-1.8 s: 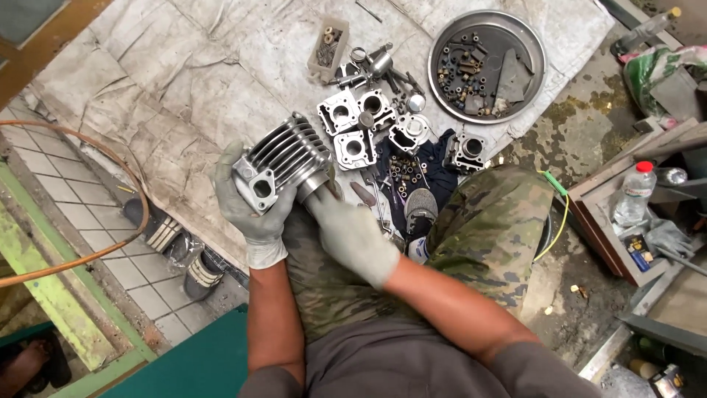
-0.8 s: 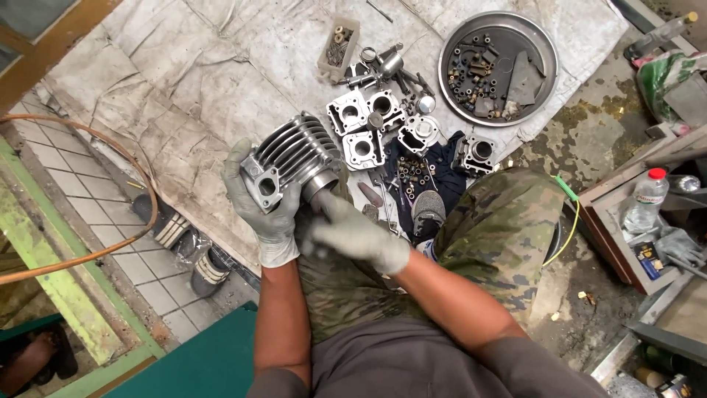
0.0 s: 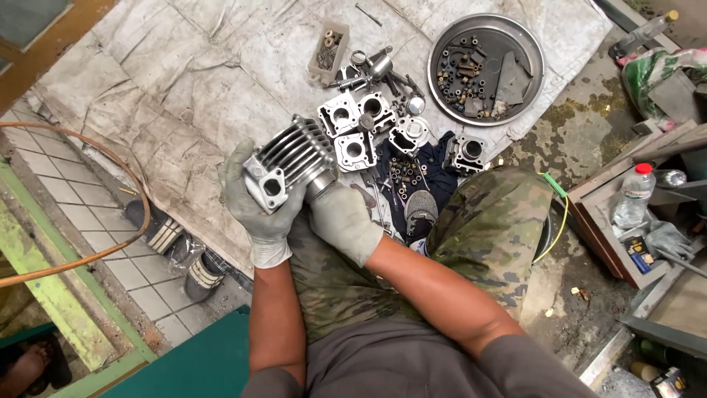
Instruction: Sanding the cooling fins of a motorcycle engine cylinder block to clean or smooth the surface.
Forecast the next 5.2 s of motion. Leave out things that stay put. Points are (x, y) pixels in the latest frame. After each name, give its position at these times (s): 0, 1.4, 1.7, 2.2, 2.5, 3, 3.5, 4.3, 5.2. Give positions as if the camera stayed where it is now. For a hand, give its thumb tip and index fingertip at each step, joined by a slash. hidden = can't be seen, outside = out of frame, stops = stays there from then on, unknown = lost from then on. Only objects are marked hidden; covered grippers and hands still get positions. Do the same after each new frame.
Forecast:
gray-maroon sandpaper piece: hidden hidden (316, 200) (315, 214) (315, 222) (318, 198) (318, 198) (318, 198) (317, 206)
left hand: (307, 172)/(246, 145) (295, 171)/(239, 149) (298, 177)/(238, 152) (305, 173)/(245, 148) (284, 179)/(232, 152) (295, 170)/(236, 152) (299, 169)/(239, 146) (295, 172)/(234, 148) (280, 166)/(230, 153)
right hand: (319, 205)/(319, 196) (317, 204)/(321, 197) (334, 225)/(316, 202) (325, 212)/(313, 189) (327, 252)/(301, 206) (331, 227)/(316, 205) (320, 206)/(311, 187) (342, 226)/(315, 201) (313, 240)/(292, 220)

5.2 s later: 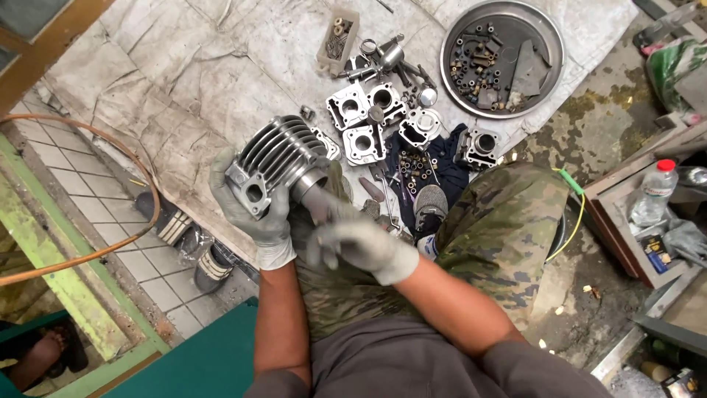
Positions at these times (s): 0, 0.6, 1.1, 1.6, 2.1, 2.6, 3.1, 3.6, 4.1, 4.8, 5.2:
finned metal engine cylinder: (278, 166) (277, 162) (283, 161) (292, 161) (285, 165) (291, 163) (298, 163) (292, 162) (284, 158) (288, 159) (292, 163)
gray-maroon sandpaper piece: (317, 205) (309, 190) (317, 189) (334, 190) (325, 208) (332, 195) (333, 190) (336, 197) (332, 195) (321, 193) (330, 196)
left hand: (279, 163)/(228, 151) (282, 161)/(229, 148) (295, 166)/(235, 146) (309, 168)/(250, 147) (289, 163)/(238, 147) (300, 172)/(244, 152) (307, 171)/(252, 152) (299, 166)/(247, 150) (288, 161)/(236, 147) (293, 156)/(243, 147) (300, 160)/(249, 149)
right hand: (312, 240)/(292, 219) (310, 207)/(312, 197) (331, 220)/(312, 194) (352, 210)/(325, 188) (332, 236)/(311, 204) (338, 214)/(335, 205) (343, 197)/(334, 194) (354, 216)/(348, 220) (358, 211)/(350, 211) (330, 226)/(315, 197) (335, 232)/(316, 201)

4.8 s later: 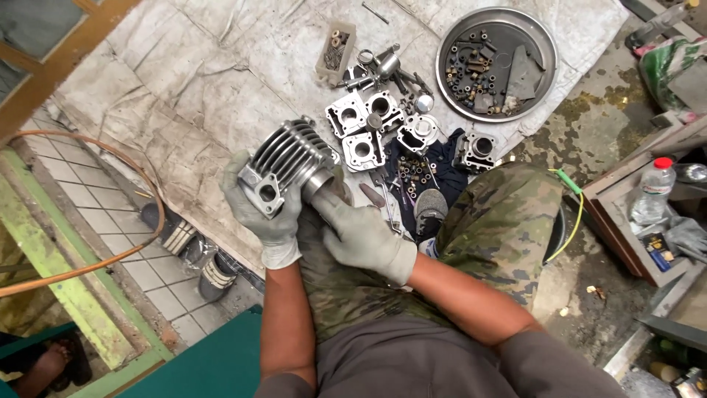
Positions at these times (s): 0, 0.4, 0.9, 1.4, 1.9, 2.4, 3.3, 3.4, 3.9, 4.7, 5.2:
finned metal engine cylinder: (287, 167) (291, 171) (299, 171) (289, 166) (287, 167) (294, 174) (304, 182) (304, 181) (303, 176) (290, 176) (299, 176)
gray-maroon sandpaper piece: (321, 199) (330, 202) (342, 197) (329, 182) (336, 200) (337, 202) (306, 106) (310, 110) (336, 144) (310, 211) (337, 200)
left hand: (292, 163)/(245, 156) (299, 167)/(250, 158) (318, 173)/(260, 158) (304, 170)/(250, 154) (299, 169)/(248, 155) (303, 176)/(253, 166) (314, 205)/(276, 148) (318, 203)/(275, 150) (283, 179)/(246, 161) (250, 173)/(252, 156) (261, 168)/(273, 145)
right hand: (331, 231)/(316, 203) (336, 237)/(317, 208) (343, 236)/(326, 198) (350, 191)/(330, 190) (342, 213)/(328, 192) (353, 184)/(341, 196) (317, 130)/(310, 114) (323, 131)/(312, 116) (338, 168)/(326, 147) (308, 228)/(292, 207) (351, 230)/(336, 207)

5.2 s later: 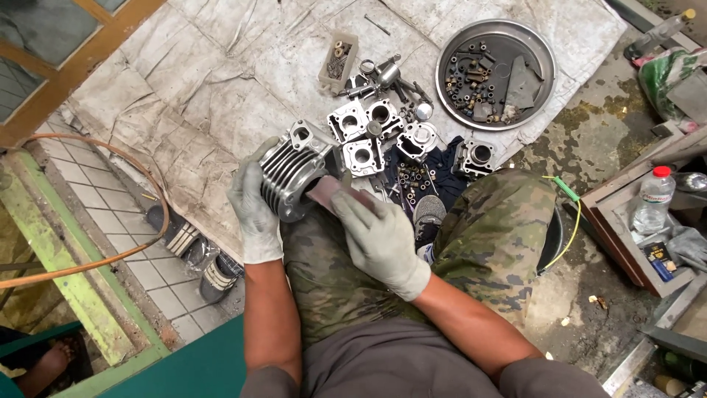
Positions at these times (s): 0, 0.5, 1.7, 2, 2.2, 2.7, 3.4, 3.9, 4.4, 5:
gray-maroon sandpaper piece: (333, 195) (320, 201) (304, 195) (311, 199) (316, 201) (308, 200) (315, 205) (304, 212) (311, 206) (319, 199)
left hand: (260, 162)/(273, 140) (256, 166)/(270, 148) (284, 187)/(256, 148) (291, 181)/(256, 146) (288, 182)/(256, 152) (294, 186)/(252, 150) (284, 187)/(253, 155) (284, 189)/(250, 156) (289, 192)/(253, 152) (294, 190)/(253, 154)
right hand: (347, 224)/(331, 201) (325, 223)/(306, 200) (321, 225)/(296, 199) (304, 213)/(302, 200) (327, 239)/(298, 206) (327, 226)/(302, 200) (326, 247)/(295, 199) (309, 258)/(286, 200) (324, 216)/(304, 191) (334, 233)/(304, 198)

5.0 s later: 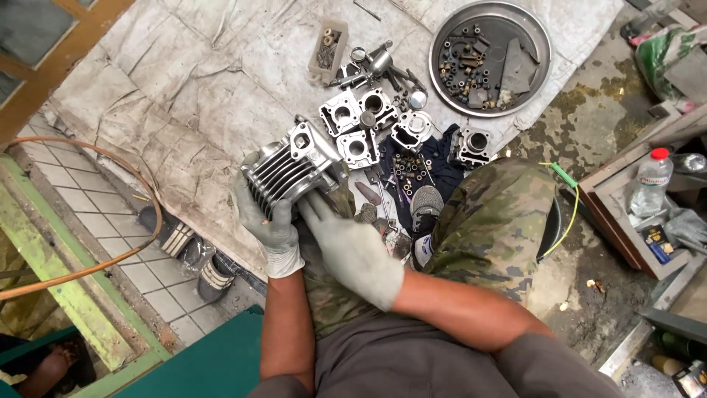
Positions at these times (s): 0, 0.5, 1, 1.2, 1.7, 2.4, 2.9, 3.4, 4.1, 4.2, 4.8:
finned metal engine cylinder: (291, 168) (296, 170) (297, 167) (298, 165) (301, 171) (296, 167) (305, 170) (299, 167) stops
gray-maroon sandpaper piece: (319, 200) (329, 202) (319, 201) (315, 195) (317, 212) (318, 210) (337, 201) (323, 196) stops
left hand: (294, 196)/(250, 157) (301, 188)/(258, 155) (300, 192)/(256, 155) (307, 180)/(261, 154) (309, 193)/(268, 154) (304, 185)/(266, 154) (318, 197)/(270, 153) (310, 195)/(261, 150) (289, 200)/(253, 159) (298, 190)/(257, 155) (298, 197)/(257, 156)
right hand: (336, 235)/(303, 200) (343, 237)/(310, 202) (342, 232)/(310, 198) (321, 226)/(304, 197) (327, 254)/(300, 207) (325, 244)/(296, 203) (355, 234)/(320, 199) (341, 225)/(315, 195) (341, 234)/(309, 200) (344, 227)/(316, 201) (323, 210)/(314, 201)

